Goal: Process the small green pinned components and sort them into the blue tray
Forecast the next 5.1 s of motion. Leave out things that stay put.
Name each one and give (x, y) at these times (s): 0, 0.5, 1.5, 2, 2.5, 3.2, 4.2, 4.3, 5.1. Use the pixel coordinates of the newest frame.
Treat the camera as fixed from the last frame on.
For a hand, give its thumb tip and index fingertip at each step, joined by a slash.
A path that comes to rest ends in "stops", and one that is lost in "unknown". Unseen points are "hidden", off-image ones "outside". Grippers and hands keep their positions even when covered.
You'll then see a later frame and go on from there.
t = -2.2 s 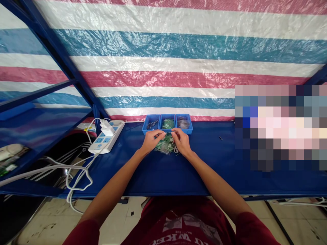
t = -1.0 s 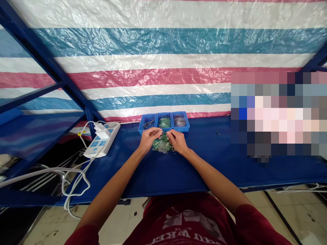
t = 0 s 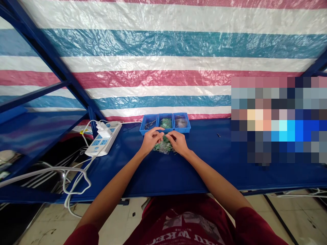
left hand: (165, 134)/(165, 131) (164, 132)/(162, 135) (165, 134)/(166, 133) (165, 134)/(165, 132) (163, 131)/(163, 132) (164, 134)/(165, 128) (160, 139)/(160, 138) (159, 142)/(160, 138) (156, 133)/(158, 134)
right hand: (167, 135)/(166, 139) (167, 135)/(166, 136) (171, 132)/(167, 132) (169, 133)/(168, 137) (170, 132)/(168, 137) (166, 137)/(165, 139) (171, 136)/(168, 135) stops

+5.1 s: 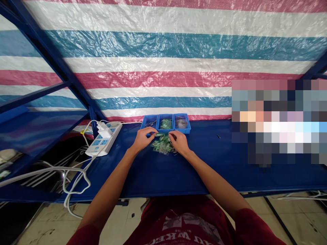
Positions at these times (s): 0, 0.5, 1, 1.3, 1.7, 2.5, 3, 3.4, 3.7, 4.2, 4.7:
small clear-green plastic bag: (157, 135) (163, 134) (164, 134) (167, 135) (164, 133) (164, 132) (165, 135) stops
left hand: (156, 134)/(158, 134) (161, 134)/(160, 132) (162, 131)/(160, 129) (165, 136)/(165, 134) (162, 133)/(161, 133) (164, 134)/(164, 128) (164, 135)/(163, 134) (162, 133)/(162, 131) (164, 135)/(166, 131) (164, 134)/(164, 129) (164, 135)/(163, 133)

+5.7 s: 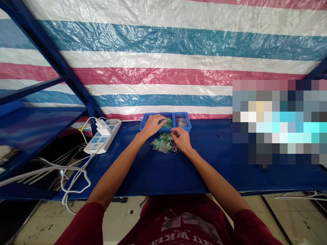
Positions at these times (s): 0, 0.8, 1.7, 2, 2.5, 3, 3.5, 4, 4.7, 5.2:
left hand: (165, 121)/(167, 121) (163, 141)/(161, 140) (162, 145)/(161, 141) (164, 136)/(162, 137) (163, 130)/(164, 130) (165, 133)/(163, 133) (163, 132)/(166, 130) (164, 133)/(163, 127) (165, 135)/(163, 136) (164, 133)/(164, 128)
right hand: (172, 133)/(169, 132) (170, 137)/(169, 138) (171, 135)/(169, 137) (170, 134)/(169, 137) (165, 136)/(164, 140) (172, 132)/(168, 130) (171, 132)/(169, 133) (171, 133)/(165, 129) (169, 133)/(166, 128) (170, 134)/(166, 133)

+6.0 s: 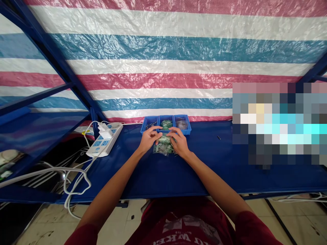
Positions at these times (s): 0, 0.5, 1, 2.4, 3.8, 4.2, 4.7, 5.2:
right hand: (171, 136)/(165, 135) (172, 135)/(167, 127) (170, 135)/(168, 131) (170, 135)/(168, 133) (169, 135)/(167, 135) (172, 134)/(167, 129) (171, 136)/(166, 131) (168, 134)/(169, 136)

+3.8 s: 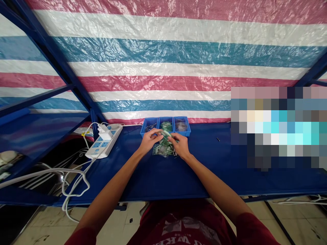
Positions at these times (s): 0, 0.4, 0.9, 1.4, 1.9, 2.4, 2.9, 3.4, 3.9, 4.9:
small clear-green plastic bag: (166, 135) (165, 135) (163, 137) (165, 140) (166, 126) (166, 126) (166, 126) hidden hidden hidden
left hand: (163, 136)/(163, 133) (161, 133)/(161, 128) (161, 134)/(163, 133) (163, 136)/(163, 133) (165, 124)/(166, 124) (164, 130)/(166, 131) (162, 138)/(165, 139) stops
right hand: (168, 137)/(167, 137) (172, 136)/(167, 131) (171, 138)/(165, 133) (168, 136)/(168, 137) (173, 134)/(170, 135) (177, 134)/(175, 135) (175, 142)/(175, 140) (173, 146)/(177, 145) (176, 144)/(177, 144) (176, 143)/(178, 144)

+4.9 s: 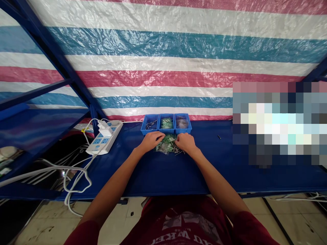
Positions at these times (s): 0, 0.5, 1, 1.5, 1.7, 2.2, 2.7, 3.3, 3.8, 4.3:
small metal pin: hidden (177, 133) (169, 135) stops
left hand: (164, 137)/(166, 137) (165, 134)/(167, 130) (165, 137)/(166, 137) (163, 135)/(163, 140) (165, 137)/(165, 137) (164, 135)/(164, 138) (164, 134)/(164, 136) (165, 133)/(164, 136) (165, 133)/(165, 136) (165, 132)/(163, 138)
right hand: (177, 141)/(178, 141) (175, 132)/(176, 137) (171, 135)/(170, 138) (168, 136)/(167, 137) (169, 135)/(168, 137) (168, 135)/(167, 136) (170, 134)/(168, 132) (171, 133)/(169, 136) (170, 134)/(168, 139) (168, 136)/(167, 137)

